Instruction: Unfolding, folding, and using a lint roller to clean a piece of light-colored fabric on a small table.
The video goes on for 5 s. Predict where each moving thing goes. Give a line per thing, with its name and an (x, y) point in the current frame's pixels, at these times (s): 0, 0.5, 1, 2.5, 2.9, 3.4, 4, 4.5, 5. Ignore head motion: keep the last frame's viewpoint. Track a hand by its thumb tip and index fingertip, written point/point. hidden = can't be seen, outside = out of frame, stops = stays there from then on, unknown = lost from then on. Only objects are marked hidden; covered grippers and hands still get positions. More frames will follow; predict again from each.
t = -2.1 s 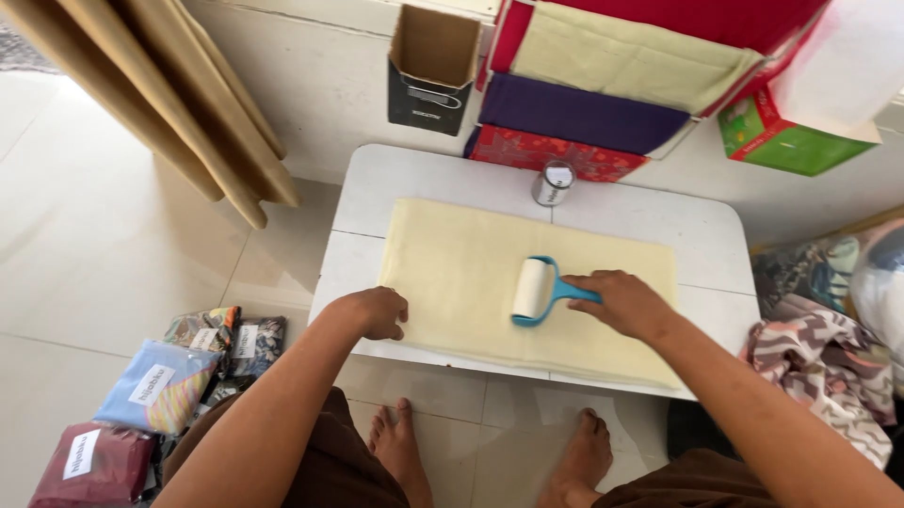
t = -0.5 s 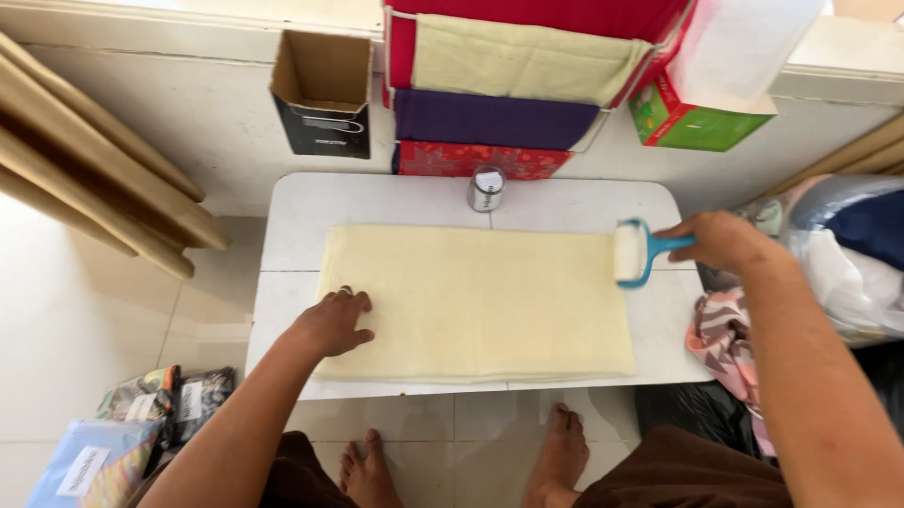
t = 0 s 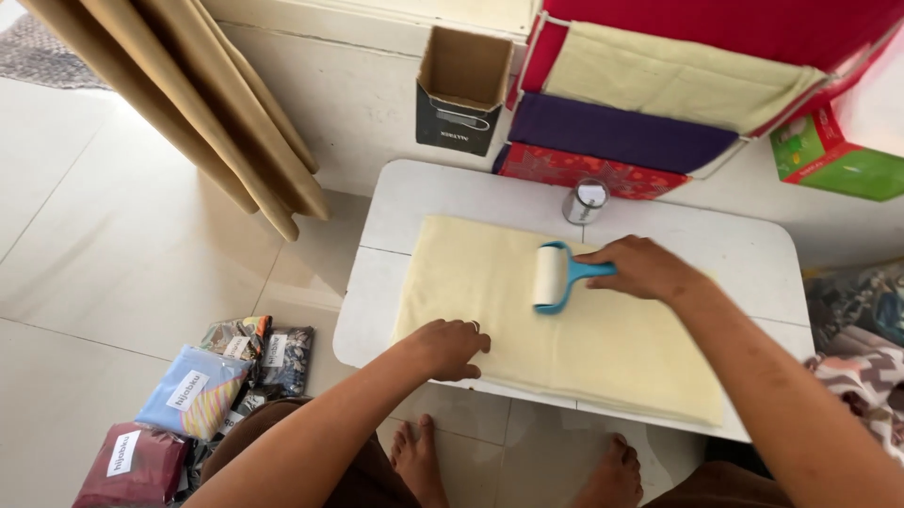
blue lint roller: (564, 275) (447, 254) (588, 281) (713, 375) (569, 345) (421, 320) (610, 362) (772, 391) (606, 316)
left hand: (472, 372)/(479, 351) (456, 354)/(469, 315) (450, 342)/(458, 285) (430, 333)/(438, 291) (425, 319)/(428, 284) (401, 292)/(425, 263) (416, 348)/(436, 308) (420, 340)/(434, 312) (472, 413)/(488, 375)
right hand: (589, 284)/(577, 262) (470, 263)/(457, 241) (622, 298)/(609, 271) (754, 405)/(744, 383) (598, 359)/(589, 336) (446, 333)/(441, 312) (649, 389)/(635, 357) (817, 411)/(796, 381) (637, 329)/(625, 305)

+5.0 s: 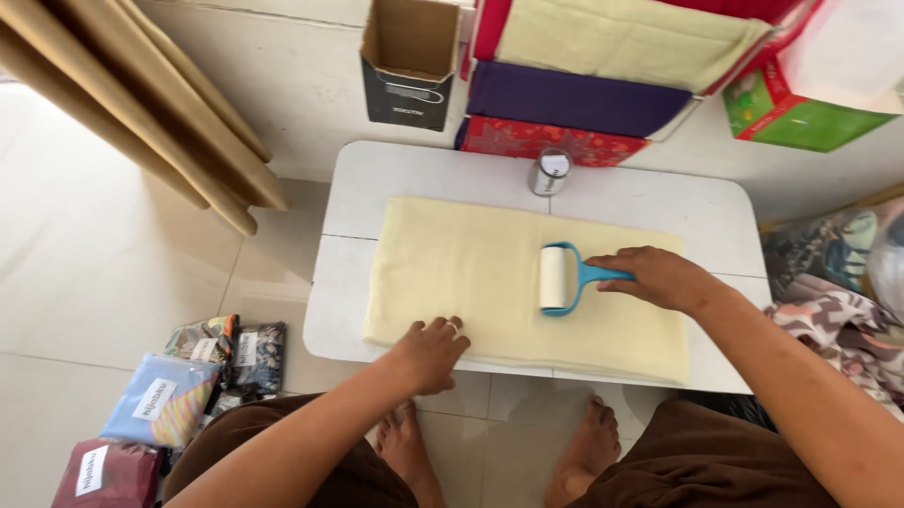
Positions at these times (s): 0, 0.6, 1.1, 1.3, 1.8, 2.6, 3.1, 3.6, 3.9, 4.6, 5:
blue lint roller: (569, 277) (405, 268) (612, 269) (684, 281) (635, 261) (404, 207) (507, 233) (681, 274) (701, 264) (692, 370) (684, 293)
left hand: (446, 383)/(460, 345) (443, 382)/(452, 346) (445, 378)/(454, 348) (449, 377)/(459, 343) (439, 354)/(440, 318) (430, 357)/(434, 322) (434, 359)/(436, 319) (436, 345)/(434, 317) stops
right hand: (599, 286)/(587, 265) (429, 273)/(426, 258) (644, 279)/(636, 262) (718, 298)/(711, 280) (670, 267)/(664, 254) (427, 211)/(424, 198) (536, 241)/(528, 226) (711, 293)/(706, 272) (726, 283)/(732, 274) (696, 388)/(719, 381) (689, 312)/(708, 317)

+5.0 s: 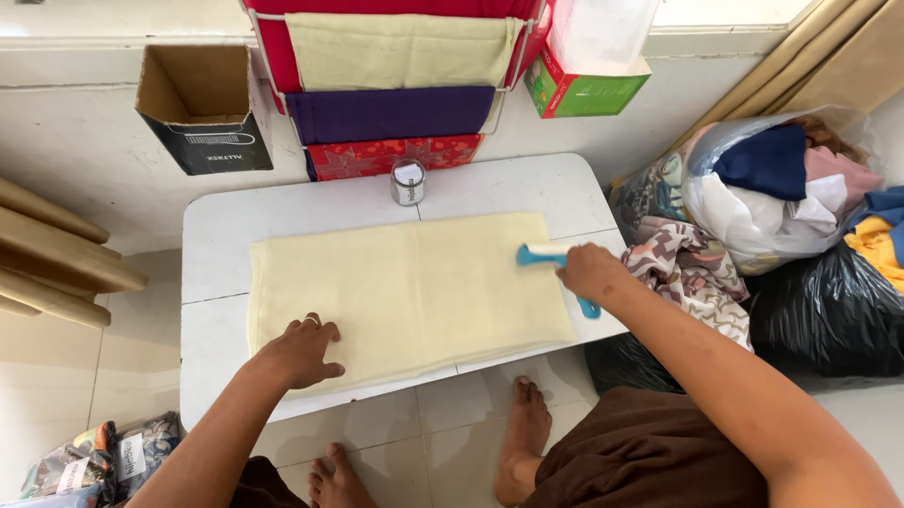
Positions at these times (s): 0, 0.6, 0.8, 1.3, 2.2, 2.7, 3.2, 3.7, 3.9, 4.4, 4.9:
blue lint roller: (555, 258) (568, 267) (580, 307) (560, 302) (323, 354) (308, 335) (478, 260) (311, 263) (268, 264) (374, 258) (554, 248)
left hand: (336, 368)/(330, 342) (334, 368)/(332, 340) (333, 363)/(330, 337) (320, 354)/(317, 332) (241, 370)/(241, 365) (244, 326)/(254, 329) (313, 376)/(312, 370) (334, 376)/(332, 357) stops
right hand: (562, 274)/(580, 274) (570, 285)/(597, 275) (586, 327)/(615, 321) (589, 309)/(588, 293) (346, 358)/(351, 344) (335, 324)/(329, 307) (501, 263)/(495, 248) (324, 262)/(324, 252) (281, 263)/(284, 255) (389, 256)/(392, 238) (576, 252)/(575, 236)

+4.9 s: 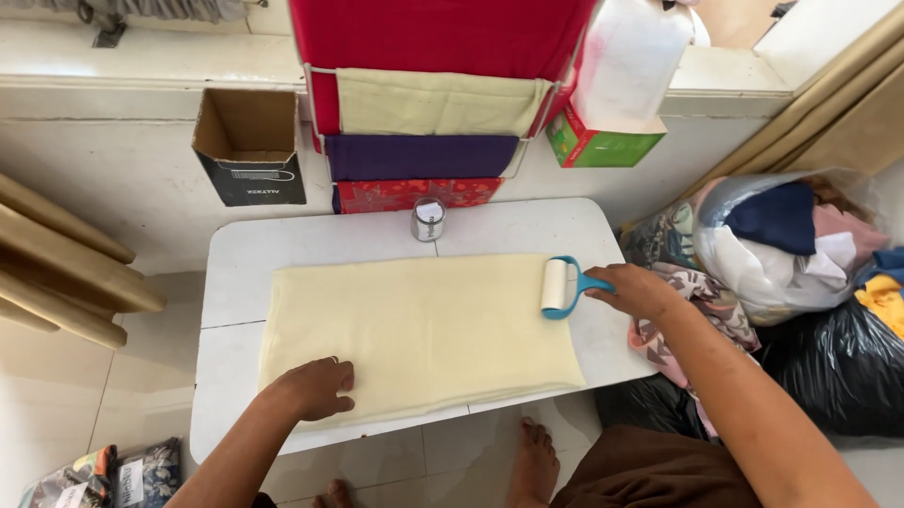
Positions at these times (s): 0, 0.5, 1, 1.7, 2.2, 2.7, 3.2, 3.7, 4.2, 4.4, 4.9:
blue lint roller: (566, 286) (527, 244) (245, 79) (260, 129) stops
pale yellow fabric: (421, 336) (421, 336) (421, 336) (421, 336) (421, 336) (421, 336) (421, 335) (498, 325) (428, 335) (408, 342) (379, 344)
left hand: (345, 403)/(342, 389) (348, 397)/(343, 379) (341, 403)/(342, 385) (327, 391)/(321, 380) (428, 412)/(427, 390) (486, 296)/(494, 286) (546, 266)/(554, 250) (565, 237)/(577, 227) (424, 247)/(432, 247) (349, 272)/(355, 272) (285, 301)/(291, 301)
right hand: (588, 292)/(587, 276) (560, 263)/(558, 241) (293, 96)/(264, 61) (407, 234)/(399, 202) (559, 279)/(569, 257) (550, 347)/(580, 358) (561, 373)/(571, 373) (629, 339)/(627, 333) (480, 387)/(508, 379) (413, 404)/(437, 397) (337, 431)/(344, 418)

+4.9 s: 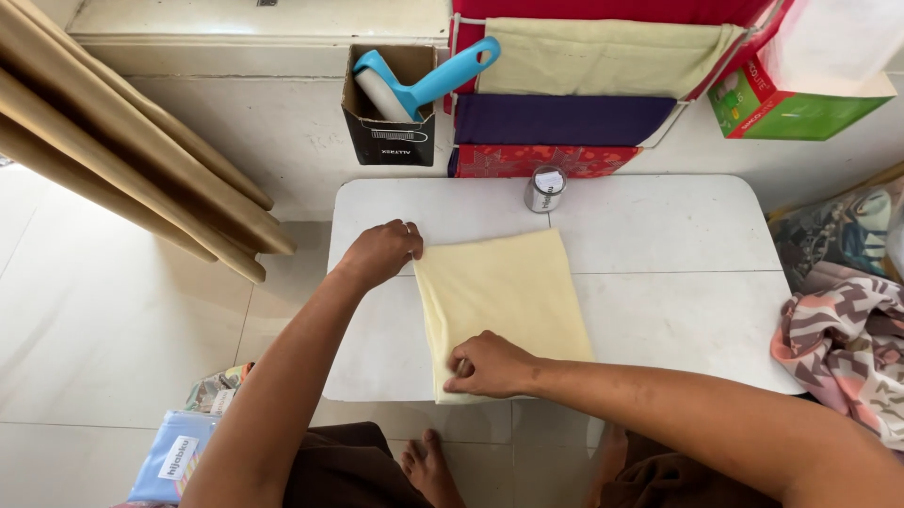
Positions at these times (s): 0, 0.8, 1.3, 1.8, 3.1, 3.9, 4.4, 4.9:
blue lint roller: (405, 87) (405, 87) (405, 87) (405, 57) (536, 284) (500, 302) (620, 304) (494, 349)
left hand: (406, 256)/(412, 258) (435, 370)/(434, 276) (485, 407)/(477, 347) (456, 369)/(449, 336) (608, 433)/(569, 379) (441, 426)/(421, 424) (426, 361)/(438, 356) (409, 338)/(418, 328)
right hand: (453, 386)/(457, 375) (568, 372)/(536, 288) (483, 182)/(459, 148) (455, 40)/(414, 31) (565, 282)/(545, 268) (532, 317)/(509, 291) (659, 308)/(627, 295) (529, 353)/(498, 338)

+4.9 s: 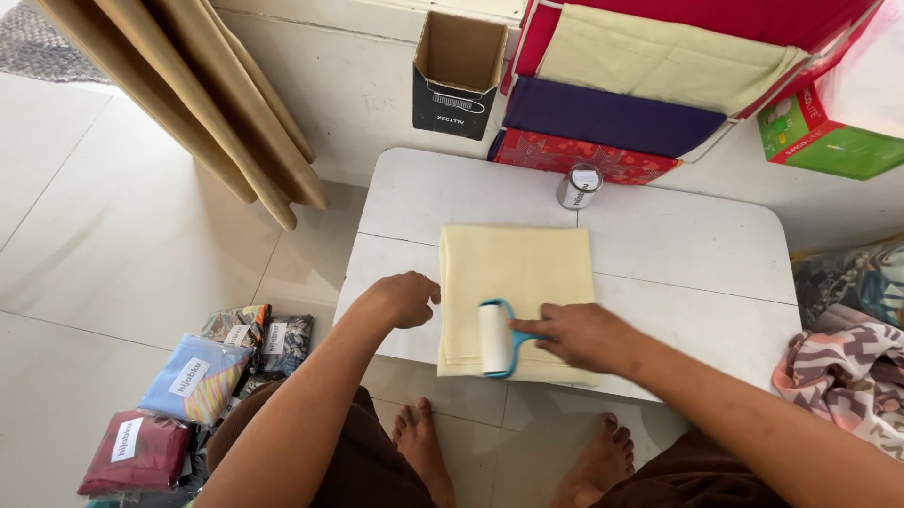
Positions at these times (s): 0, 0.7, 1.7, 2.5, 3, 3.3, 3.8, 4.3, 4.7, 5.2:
blue lint roller: (506, 337) (571, 287) (497, 260) (595, 240) (597, 355) (599, 374) (517, 330) (474, 334) (555, 326) (488, 332)
left hand: (423, 312)/(433, 305) (453, 356)/(482, 353) (473, 362)/(477, 345) (462, 343)/(464, 326) (461, 343)/(463, 326) (454, 334)/(460, 323) (431, 306)/(442, 301) (426, 297)/(434, 292) (438, 326)/(451, 331) (421, 313)/(428, 314)
right hand: (541, 345)/(512, 325) (598, 286)/(580, 268) (529, 259)/(509, 244) (621, 263)/(614, 241) (610, 359)/(627, 372) (626, 364)/(626, 356) (547, 336)/(534, 322) (507, 340)/(494, 324) (590, 325)/(575, 319) (523, 329)/(500, 307)

